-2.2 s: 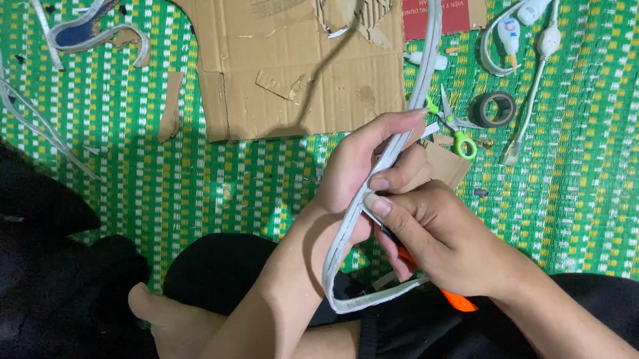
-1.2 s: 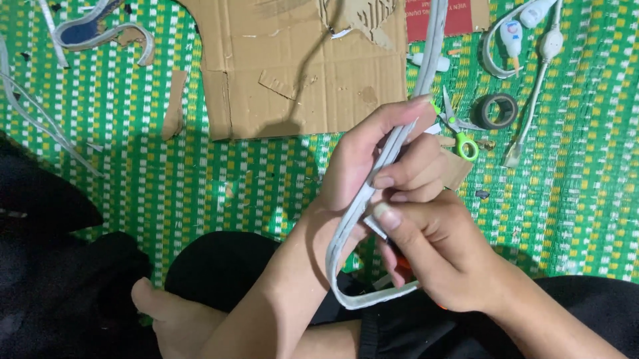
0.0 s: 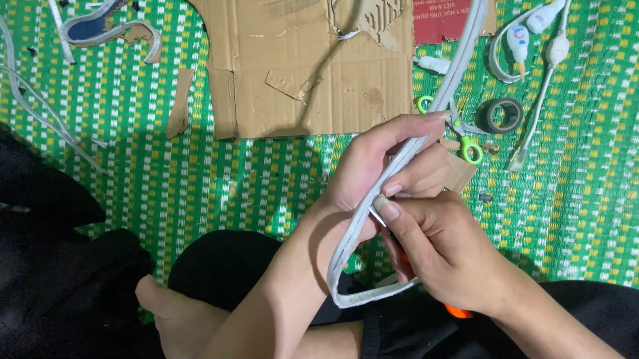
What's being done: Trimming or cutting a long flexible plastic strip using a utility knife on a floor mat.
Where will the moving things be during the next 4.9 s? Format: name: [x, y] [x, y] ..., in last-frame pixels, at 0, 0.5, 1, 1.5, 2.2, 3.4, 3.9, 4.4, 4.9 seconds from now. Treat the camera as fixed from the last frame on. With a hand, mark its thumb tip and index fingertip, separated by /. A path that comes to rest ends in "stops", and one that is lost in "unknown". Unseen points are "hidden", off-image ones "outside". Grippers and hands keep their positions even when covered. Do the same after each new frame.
long flexible white plastic strip: [358, 219] [360, 222] [373, 232] [356, 221] [354, 221] [360, 225] [361, 225] [355, 223] [390, 225]
orange utility knife: [411, 261] [409, 261] [404, 262] [398, 263] [400, 258] [406, 261] [404, 261] [403, 253] [436, 267]
left hand: [432, 122]/[413, 154] [434, 129]/[411, 165] [444, 135]/[426, 169] [421, 115]/[398, 157] [419, 115]/[398, 153] [428, 114]/[416, 147] [434, 120]/[435, 140] [422, 128]/[416, 153] [415, 98]/[425, 125]
right hand: [384, 207]/[400, 265] [383, 211]/[401, 267] [369, 264]/[398, 299] [388, 213]/[392, 268] [384, 206]/[391, 265] [397, 200]/[398, 262] [381, 207]/[399, 266] [374, 213]/[390, 252] [394, 218]/[402, 251]

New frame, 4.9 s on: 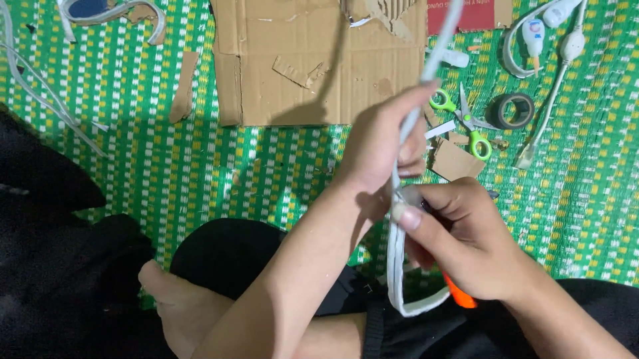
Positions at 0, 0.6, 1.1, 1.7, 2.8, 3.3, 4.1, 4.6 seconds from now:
long flexible white plastic strip: [397, 221] [403, 211] [381, 207] [376, 213] [376, 214] [372, 215] [389, 213] [383, 211]
orange utility knife: [444, 264] [444, 265] [429, 245] [395, 231] [385, 208] [380, 211] [407, 202] [399, 202]
left hand: [428, 91]/[437, 120] [370, 68]/[408, 96] [365, 55]/[394, 125] [355, 70]/[390, 134] [367, 85]/[396, 139] [377, 92]/[404, 136] [415, 76]/[412, 141] [428, 79]/[410, 147]
right hand: [402, 214]/[409, 247] [407, 199]/[404, 214] [436, 178]/[415, 234] [392, 205]/[403, 247] [396, 205]/[398, 228] [390, 208]/[403, 233] [415, 185]/[415, 241] [406, 192]/[404, 231]

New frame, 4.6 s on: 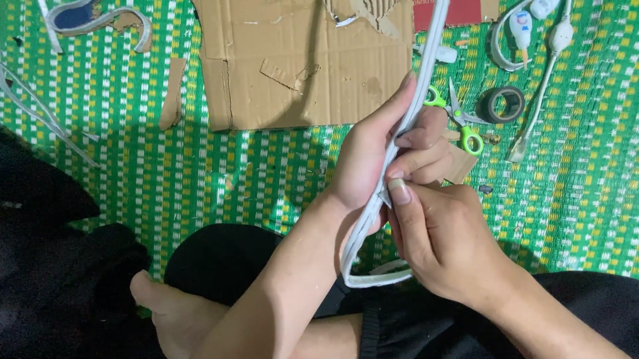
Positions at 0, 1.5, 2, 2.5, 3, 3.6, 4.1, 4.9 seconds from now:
long flexible white plastic strip: [371, 211] [370, 209] [363, 211] [369, 216] [365, 217] [355, 218] [357, 221] [382, 220]
orange utility knife: [388, 201] [382, 203] [377, 207] [384, 216] [403, 239] [387, 210] [378, 227] [437, 234]
left hand: [410, 79]/[395, 147] [383, 99]/[394, 140] [381, 90]/[395, 141] [385, 68]/[391, 145] [371, 65]/[380, 142] [370, 65]/[390, 143] [376, 67]/[392, 143] [368, 61]/[398, 92]
right hand: [395, 192]/[394, 231] [389, 197]/[394, 231] [385, 199]/[386, 229] [389, 200]/[396, 245] [390, 212]/[397, 249] [379, 219]/[383, 239] [374, 232]/[377, 240] [388, 245]/[394, 240]

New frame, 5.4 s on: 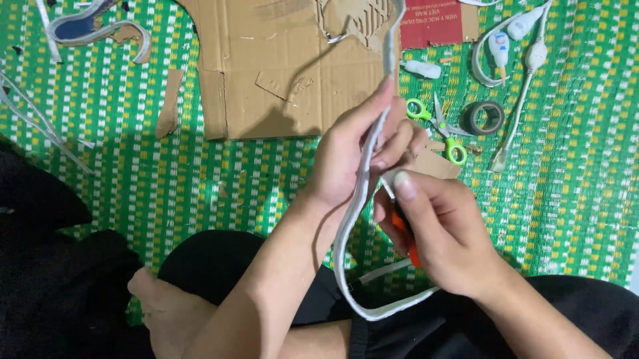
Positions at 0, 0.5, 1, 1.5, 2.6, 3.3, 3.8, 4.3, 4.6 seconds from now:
long flexible white plastic strip: [342, 234] [338, 241] [336, 241] [342, 244] [329, 245] [335, 249] [320, 246] stops
orange utility knife: [403, 225] [393, 226] [391, 230] [398, 230] [393, 233] [393, 230] [375, 208] [384, 232] [382, 232]
left hand: [382, 81]/[374, 139] [408, 106]/[380, 160] [408, 117]/[385, 152] [414, 111]/[397, 155] [421, 124]/[431, 146] [417, 113]/[411, 149] [417, 124]/[391, 156] [405, 113]/[394, 156] [407, 114]/[390, 154]
right hand: [402, 181]/[380, 220] [384, 202]/[381, 230] [380, 203]/[391, 247] [392, 194]/[394, 240] [383, 207]/[398, 250] [389, 198]/[391, 241] [372, 215]/[382, 248] [375, 208]/[388, 248] [372, 208]/[390, 252]

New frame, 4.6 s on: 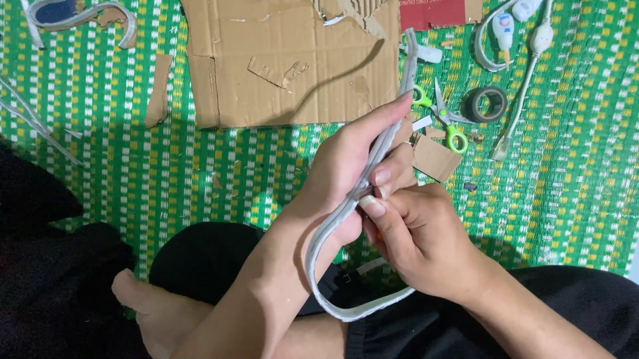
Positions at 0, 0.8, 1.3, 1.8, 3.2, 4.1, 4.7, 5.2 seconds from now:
long flexible white plastic strip: [315, 244] [326, 248] [320, 247] [317, 247] [343, 253] [331, 252] stops
orange utility knife: [377, 227] [384, 216] [368, 198] [366, 198] [397, 226] [400, 240] [388, 228] [391, 238]
left hand: [403, 103]/[385, 146] [403, 95]/[384, 150] [408, 101]/[389, 152] [407, 105]/[386, 144] [350, 65]/[368, 136] [397, 78]/[432, 134] [390, 78]/[374, 144] [391, 76]/[371, 142]
right hand: [368, 203]/[386, 248] [381, 195]/[387, 237] [371, 209]/[379, 244] [369, 207]/[382, 247] [365, 244]/[367, 254] [388, 186]/[376, 235] [378, 192]/[378, 234] [380, 193]/[380, 237]

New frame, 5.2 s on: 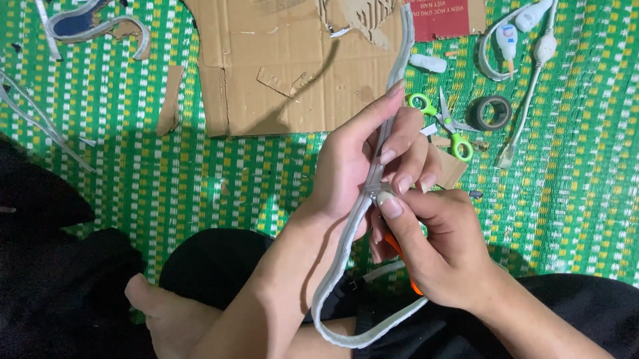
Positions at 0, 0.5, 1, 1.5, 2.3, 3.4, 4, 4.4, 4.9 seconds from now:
long flexible white plastic strip: [339, 259] [333, 257] [328, 255] [327, 258] [338, 262] [337, 257] [357, 260] [364, 259] [364, 260]
orange utility knife: [395, 244] [386, 235] [386, 238] [389, 243] [423, 239] [430, 253] [430, 251] [419, 243] [421, 249]
left hand: [394, 92]/[376, 153] [389, 96]/[367, 160] [393, 94]/[367, 161] [404, 100]/[366, 168] [387, 87]/[370, 162] [396, 100]/[383, 142] [401, 123]/[393, 161] [416, 142]/[466, 154] [422, 147]/[433, 174]
right hand: [384, 201]/[385, 244] [376, 202]/[383, 243] [371, 207]/[386, 251] [372, 212]/[387, 256] [393, 243]/[397, 242] [407, 238]/[393, 245] [440, 200]/[398, 236] [424, 179]/[409, 233] [423, 187]/[411, 241]

